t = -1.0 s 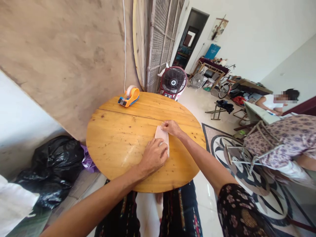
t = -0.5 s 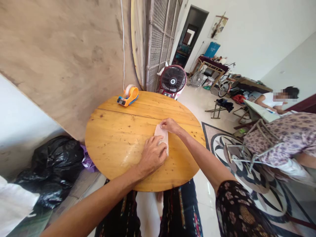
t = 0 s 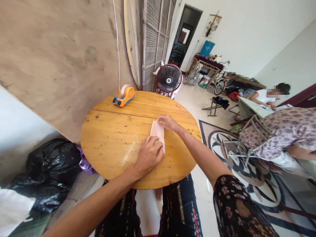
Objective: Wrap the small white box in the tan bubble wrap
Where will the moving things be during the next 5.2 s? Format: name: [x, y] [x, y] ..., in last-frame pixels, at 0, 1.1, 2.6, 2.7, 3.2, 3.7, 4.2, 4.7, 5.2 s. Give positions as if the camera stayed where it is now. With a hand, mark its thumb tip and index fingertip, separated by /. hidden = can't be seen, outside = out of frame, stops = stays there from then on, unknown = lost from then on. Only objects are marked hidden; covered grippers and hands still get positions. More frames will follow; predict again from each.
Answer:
tan bubble wrap: [157, 134] [159, 135] [159, 144] [160, 145] [158, 147] [157, 147] [156, 146] [158, 146] [160, 146]
left hand: [160, 147]/[162, 148] [161, 148]/[163, 148] [160, 149]/[163, 146] [160, 149]/[163, 146] [159, 151]/[161, 148] [158, 152]/[159, 152] [154, 151]/[153, 147] [155, 150]/[156, 147] [154, 152]/[161, 148]
right hand: [160, 123]/[157, 123] [160, 122]/[157, 123] [163, 136]/[159, 138] [163, 138]/[159, 141] [164, 145]/[159, 146] [164, 146]/[159, 147] [163, 150]/[159, 151] [162, 154]/[159, 156] [162, 157]/[157, 156]

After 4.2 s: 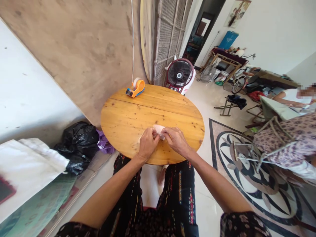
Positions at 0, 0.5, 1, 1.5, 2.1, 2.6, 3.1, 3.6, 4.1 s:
tan bubble wrap: [159, 131] [161, 131] [162, 131] [162, 133] [162, 133] [160, 131] [161, 126] stops
small white box: hidden hidden hidden hidden hidden [161, 132] [161, 129] [161, 126] [161, 125]
left hand: [157, 135]/[156, 132] [157, 134]/[159, 132] [157, 136]/[163, 133] [157, 136]/[163, 132] [157, 136]/[164, 131] [159, 129]/[159, 127] [158, 130]/[159, 126] [160, 125]/[160, 122] [162, 124]/[159, 121]
right hand: [164, 134]/[161, 134] [163, 137]/[160, 139] [163, 140]/[159, 140] [163, 140]/[158, 140] [165, 136]/[162, 136] [164, 125]/[160, 125] [163, 121]/[160, 121] [162, 119]/[160, 119] [166, 119]/[164, 113]

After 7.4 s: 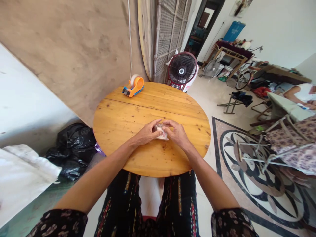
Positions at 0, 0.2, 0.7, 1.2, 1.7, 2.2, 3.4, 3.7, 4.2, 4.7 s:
left hand: [161, 132]/[162, 119] [161, 133]/[162, 119] [162, 132]/[165, 127] [162, 132]/[165, 128] [157, 135]/[165, 126] [159, 136]/[165, 127] [160, 134]/[162, 122] stops
right hand: [164, 128]/[161, 124] [165, 123]/[161, 123] [163, 126]/[159, 128] [163, 131]/[158, 129] [163, 140]/[159, 129] [166, 137]/[171, 123] [164, 137]/[167, 124] stops

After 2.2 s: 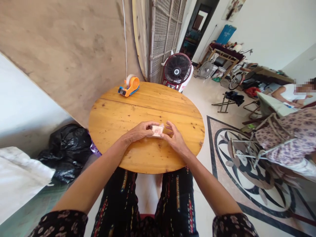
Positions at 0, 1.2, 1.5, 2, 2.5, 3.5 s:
left hand: [155, 133]/[161, 125] [156, 132]/[158, 120] [156, 129]/[156, 120] [157, 133]/[157, 121] [157, 133]/[156, 121] [153, 127]/[153, 119]

